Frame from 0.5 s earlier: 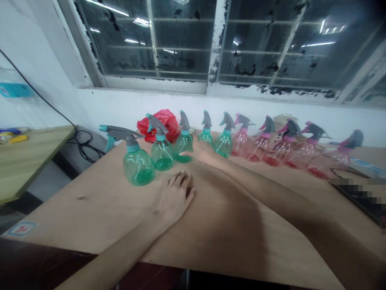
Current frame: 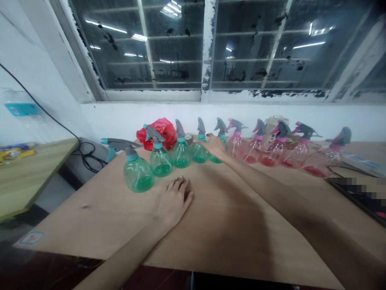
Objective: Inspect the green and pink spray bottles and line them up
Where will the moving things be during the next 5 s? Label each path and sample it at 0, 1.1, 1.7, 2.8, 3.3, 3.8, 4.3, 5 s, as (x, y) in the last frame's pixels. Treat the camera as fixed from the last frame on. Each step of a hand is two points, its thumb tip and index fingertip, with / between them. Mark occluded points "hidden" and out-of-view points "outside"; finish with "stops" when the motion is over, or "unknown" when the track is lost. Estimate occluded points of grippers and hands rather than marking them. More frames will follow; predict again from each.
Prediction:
green spray bottle with grey trigger head: (200, 147) (282, 189) (254, 175) (258, 178) stops
right hand: (197, 140)/(206, 138) (281, 178)/(278, 159) (251, 151)/(247, 148) (254, 156)/(250, 149) (255, 158)/(249, 148) (254, 155)/(256, 157) (256, 157)/(251, 152) (256, 156)/(253, 156)

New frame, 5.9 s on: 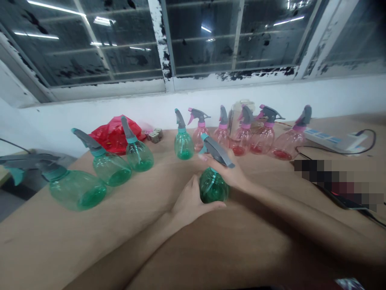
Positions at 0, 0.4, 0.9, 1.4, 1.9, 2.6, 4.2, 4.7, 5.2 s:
green spray bottle with grey trigger head: (214, 180) (214, 181) (214, 181) (214, 181) (214, 182) (214, 182) (163, 156) (160, 149) (160, 146)
left hand: (225, 205)/(207, 178) (225, 205)/(207, 177) (225, 205)/(207, 179) (225, 205)/(206, 181) (225, 206)/(206, 177) (225, 206)/(207, 176) (155, 181)/(154, 174) (156, 181)/(156, 176) (157, 182)/(157, 177)
right hand: (201, 160)/(199, 149) (202, 159)/(203, 156) (201, 158)/(202, 154) (202, 158)/(202, 156) (206, 160)/(203, 147) (206, 162)/(203, 157) (156, 166)/(167, 146) (153, 156)/(164, 142) (169, 146)/(180, 143)

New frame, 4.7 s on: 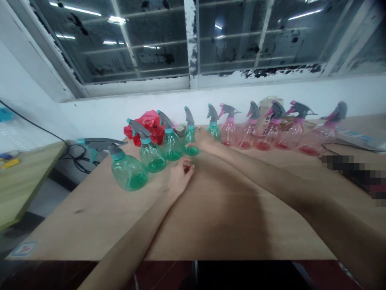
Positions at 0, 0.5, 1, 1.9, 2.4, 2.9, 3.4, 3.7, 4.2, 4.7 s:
green spray bottle with grey trigger head: (213, 129) (210, 134) (210, 136) (256, 172) (253, 171) (255, 173) stops
left hand: (192, 167)/(191, 162) (192, 167)/(191, 163) (193, 167)/(191, 163) (270, 193)/(255, 160) (264, 191)/(250, 159) (265, 193)/(254, 159) (269, 200)/(257, 159) (266, 199)/(250, 162) (266, 199)/(249, 162) (268, 199)/(250, 156)
right hand: (187, 144)/(196, 132) (204, 135)/(212, 133) (206, 135)/(217, 130) (260, 172)/(252, 153) (242, 157)/(233, 145) (244, 158)/(237, 146) (244, 157)/(246, 158) (247, 157)/(240, 148) (246, 158)/(241, 141) (245, 155)/(242, 152)

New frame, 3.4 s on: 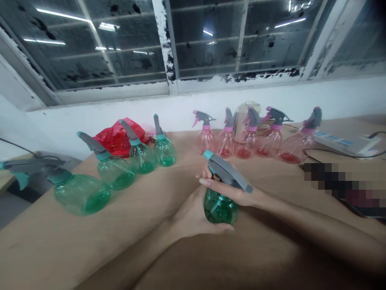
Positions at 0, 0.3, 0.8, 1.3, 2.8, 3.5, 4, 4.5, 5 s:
left hand: (234, 232)/(224, 179) (231, 230)/(219, 182) (231, 230)/(218, 181) (234, 230)/(218, 175) (233, 229)/(220, 175) (233, 229)/(220, 175) (233, 229)/(221, 175) (232, 230)/(217, 175) (232, 229)/(220, 176)
right hand: (202, 183)/(207, 181) (202, 184)/(198, 171) (203, 184)/(199, 163) (201, 181)/(202, 175) (202, 181)/(198, 174) (203, 181)/(198, 172) (204, 181)/(198, 171) (200, 179)/(203, 178) (204, 181)/(199, 168)

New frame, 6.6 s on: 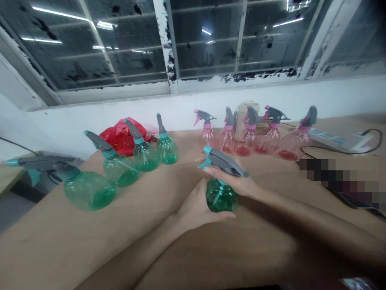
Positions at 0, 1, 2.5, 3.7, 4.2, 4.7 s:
green spray bottle with grey trigger head: (221, 192) (191, 154) (187, 141) stops
pink spray bottle with grey trigger head: (207, 135) (207, 135) (207, 135) (203, 135) (221, 140) (227, 188)
left hand: (234, 218)/(221, 174) (187, 173)/(185, 170) unknown

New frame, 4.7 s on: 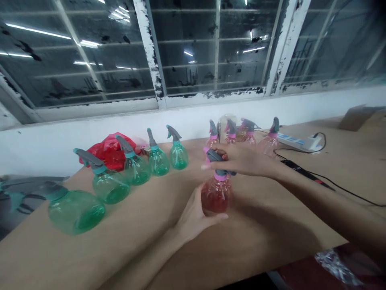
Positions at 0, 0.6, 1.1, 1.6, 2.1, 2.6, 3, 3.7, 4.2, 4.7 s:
pink spray bottle with grey trigger head: (217, 192) (216, 194) (203, 195) stops
left hand: (225, 217)/(210, 183) (218, 204)/(205, 178) (206, 168)/(202, 160) (207, 171)/(204, 165) (202, 169)/(201, 169) (207, 167)/(207, 164) (209, 167)/(208, 165) (210, 164)/(207, 167) (206, 168)/(207, 164) (209, 167)/(208, 165)
right hand: (210, 168)/(214, 164) (225, 223)/(210, 186) (202, 222)/(206, 188) (201, 217)/(198, 182) (201, 218)/(199, 185) (202, 217)/(198, 182) (202, 217)/(197, 179) (202, 220)/(199, 183) (204, 218)/(200, 182) (205, 218)/(199, 182)

